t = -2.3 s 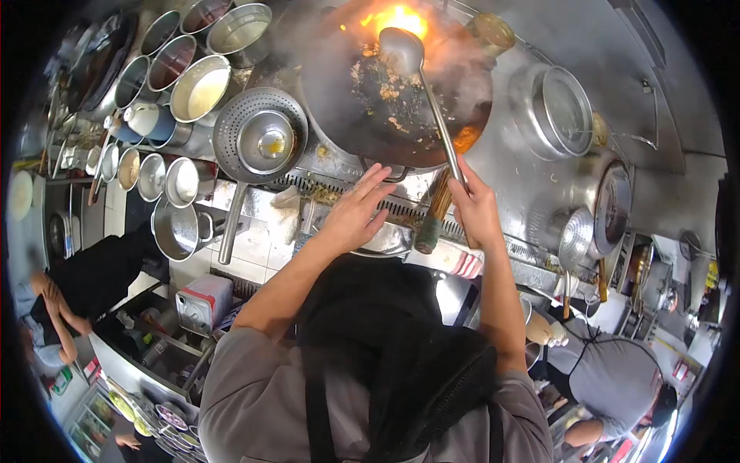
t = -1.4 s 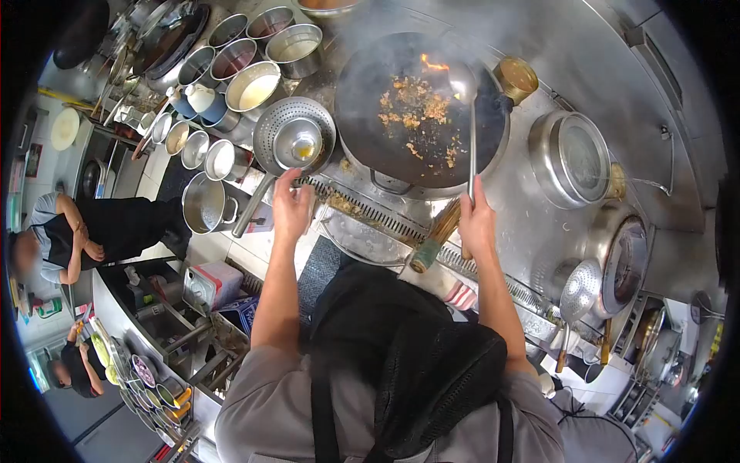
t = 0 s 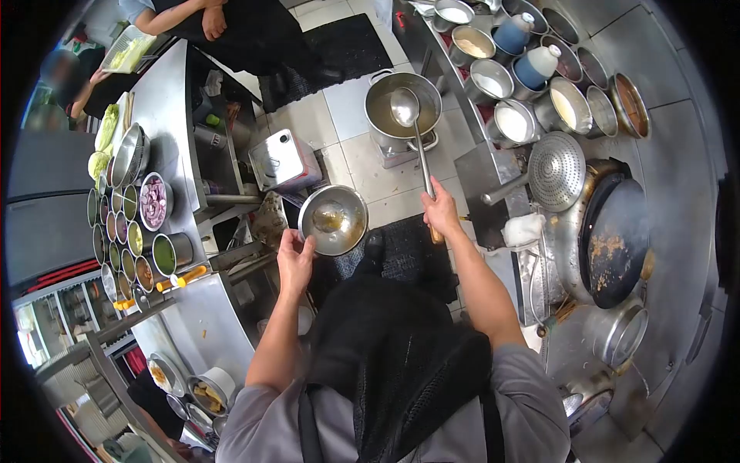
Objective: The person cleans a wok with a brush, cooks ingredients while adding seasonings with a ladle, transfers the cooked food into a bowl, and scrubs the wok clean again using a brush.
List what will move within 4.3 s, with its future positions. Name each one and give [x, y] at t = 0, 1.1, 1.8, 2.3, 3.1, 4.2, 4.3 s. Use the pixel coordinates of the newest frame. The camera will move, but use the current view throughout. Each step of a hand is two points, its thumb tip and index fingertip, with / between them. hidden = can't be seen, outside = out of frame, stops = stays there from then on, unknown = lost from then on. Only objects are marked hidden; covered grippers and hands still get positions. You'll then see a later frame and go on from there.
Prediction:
long steel ladle with wooden handle: [423, 162] [550, 207] [636, 336] [618, 332] [635, 140] [613, 83] [611, 76]
small steel bowl: [333, 220] [452, 126] [632, 221] [638, 216] [205, 330] hidden hidden
left hand: [312, 237]/[305, 241] [436, 137]/[423, 139] [626, 229]/[622, 228] [631, 220]/[630, 216] [210, 317]/[220, 325] [392, 171]/[392, 153] [397, 170]/[398, 153]
right hand: [423, 196]/[432, 178] [557, 280]/[551, 246] [605, 376]/[617, 365] [588, 372]/[603, 361] [629, 174]/[634, 162] [606, 114]/[612, 107] [605, 106]/[610, 100]

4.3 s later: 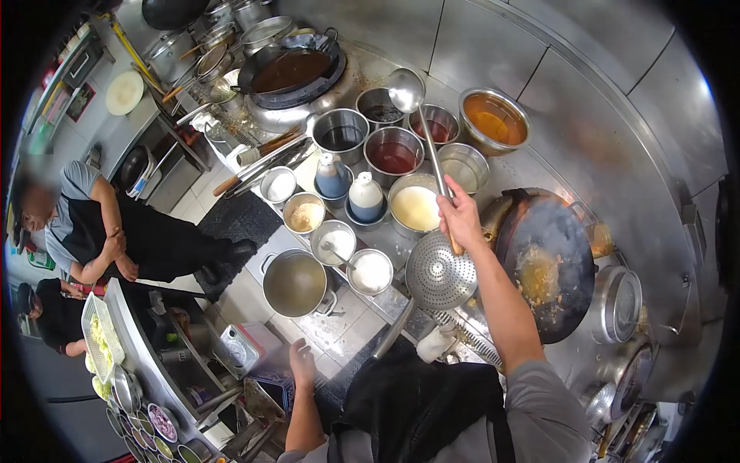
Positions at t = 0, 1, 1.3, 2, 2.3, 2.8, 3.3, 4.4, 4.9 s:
long steel ladle with wooden handle: [432, 153] [379, 159] [388, 158] [552, 281] [581, 359] [587, 338] [467, 158] [417, 128] [545, 210]
sauce squeeze bottle with pale top: [365, 197] [365, 197] [367, 192] [383, 228] [482, 279] [484, 268] [367, 195] stops
dark sauce squeeze bottle: [331, 176] [331, 176] [331, 176] [331, 176] [331, 176] [331, 176] [331, 176] [329, 174] [320, 161]
left hand: [308, 354]/[302, 340] [379, 218]/[344, 182] [381, 209]/[349, 183] [410, 244]/[375, 202] [509, 306]/[499, 264] [513, 298]/[493, 243] [387, 203]/[350, 177] [344, 187]/[307, 163] [341, 166]/[307, 158]
right hand: [438, 199]/[446, 178] [392, 185]/[394, 166] [401, 189]/[404, 168] [562, 349]/[564, 321] [569, 404]/[579, 384] [571, 391]/[584, 373] [474, 195]/[479, 173] [420, 144]/[426, 135] [562, 282]/[563, 257]

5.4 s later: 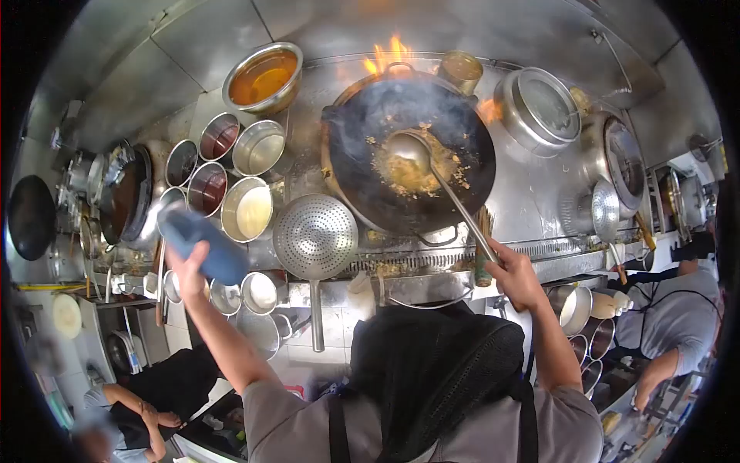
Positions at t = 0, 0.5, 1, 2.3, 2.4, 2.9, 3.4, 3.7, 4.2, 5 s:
long steel ladle with wooden handle: [460, 208] [503, 210] [462, 197] [488, 243] [494, 220] [508, 207] [511, 202] [483, 203] [492, 208] [223, 431]
dark sauce squeeze bottle: [202, 245] [380, 202] [199, 299] [182, 257] stops
left hand: [205, 245]/[185, 217] [407, 203]/[387, 172] [205, 294]/[174, 284] [320, 263]/[303, 251] [428, 256]/[420, 241] [445, 245]/[439, 242] [446, 246]/[441, 243] [446, 247]/[441, 244] [445, 253]/[441, 242] [204, 425]/[220, 427]
right hand: [488, 266]/[490, 236] [528, 265]/[523, 238] [485, 249]/[484, 222] [539, 299]/[533, 270] [526, 275]/[523, 250] [526, 263]/[527, 239] [521, 253]/[523, 230] [503, 244]/[502, 220] [542, 237]/[527, 225] [271, 311]/[270, 297]

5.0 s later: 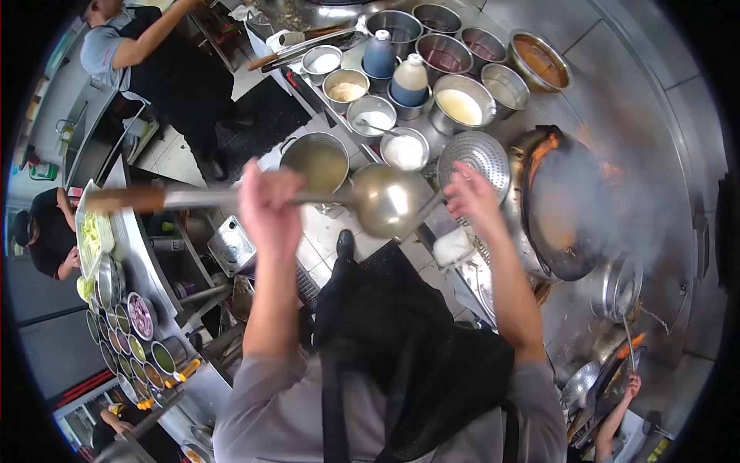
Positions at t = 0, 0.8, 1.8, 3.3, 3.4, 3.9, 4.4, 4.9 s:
long steel ladle with wooden handle: [266, 198] [219, 123] [253, 119] [211, 141] [208, 137] [210, 112] [248, 80] [565, 264]
small metal seasoning spoon: [377, 127] [362, 104] [412, 143] [353, 89] [350, 90] [353, 91] [385, 125] [385, 125]
left hand: [255, 165]/[269, 190] [221, 104]/[225, 126] [245, 96]/[249, 122] [192, 125]/[201, 148] [189, 122]/[199, 143] [195, 96]/[203, 117] [224, 64]/[234, 86] [580, 210]/[579, 189]
right hand: [460, 174]/[456, 165] [395, 114]/[391, 119] [441, 152]/[434, 154] [366, 76]/[366, 82] [362, 76]/[362, 82] [376, 75]/[372, 80] [416, 122]/[421, 125] [617, 312]/[575, 301]

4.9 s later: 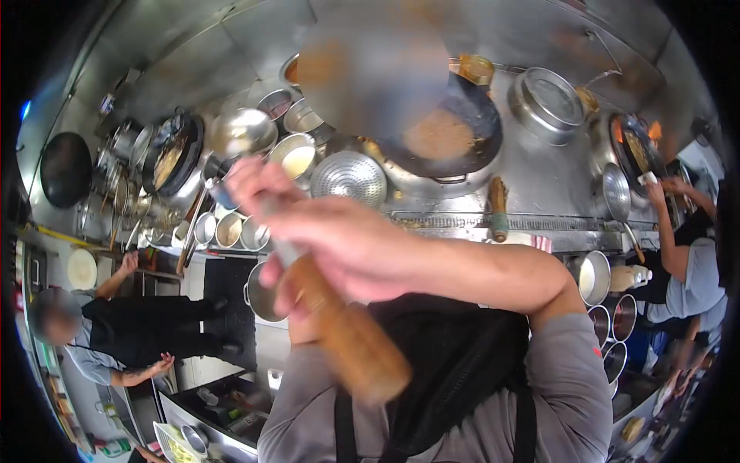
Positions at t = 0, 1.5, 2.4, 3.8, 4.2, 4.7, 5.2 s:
long steel ladle with wooden handle: [277, 226] [475, 141] [498, 134] [432, 124] [369, 129] [367, 134] [387, 127]
left hand: [299, 170]/[276, 169] [419, 219]/[418, 212] [415, 216]/[413, 210] [303, 170]/[296, 161] [305, 170]/[299, 163] [327, 114]/[322, 114] [299, 147]/[294, 141]
right hand: [274, 219]/[269, 245] [486, 174]/[490, 157] [507, 166]/[506, 147] [448, 169]/[452, 149] [392, 156]/[392, 143] [388, 152]/[387, 146] [416, 142]/[407, 141]

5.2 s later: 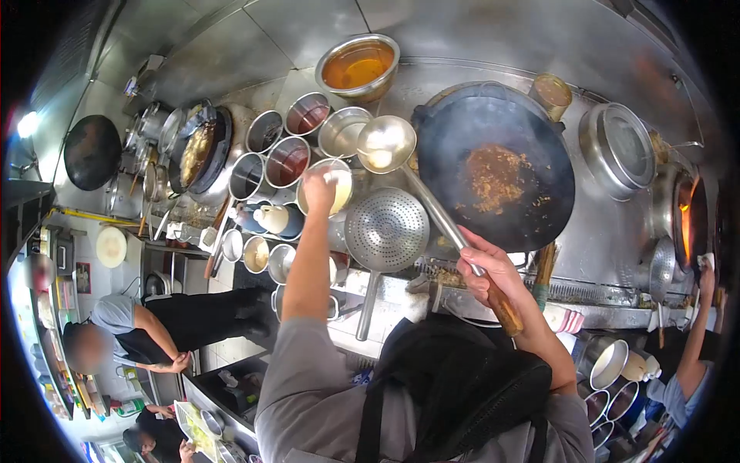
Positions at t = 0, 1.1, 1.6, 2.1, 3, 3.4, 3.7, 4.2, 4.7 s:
long steel ladle with wooden handle: [437, 212] [545, 217] [527, 220] [526, 226] [536, 206] [528, 225] [583, 251] [587, 228] [565, 240]
steel ingredient bowl: hidden hidden outside outside [379, 357] [436, 246] [490, 151] [465, 166] outside
left hand: [333, 179]/[328, 170] [489, 287]/[479, 281] [368, 462]/[369, 462] outside [371, 368]/[359, 356] [415, 262]/[409, 250] [454, 171]/[457, 163] [432, 183]/[428, 170] [336, 461]/[335, 458]
right hand: [468, 252]/[459, 228] [559, 244]/[552, 223] [530, 239]/[530, 216] [536, 231]/[529, 224] [551, 237]/[551, 213] [546, 268]/[544, 242] [604, 298]/[597, 271] [601, 275]/[601, 249] [596, 266]/[585, 247]

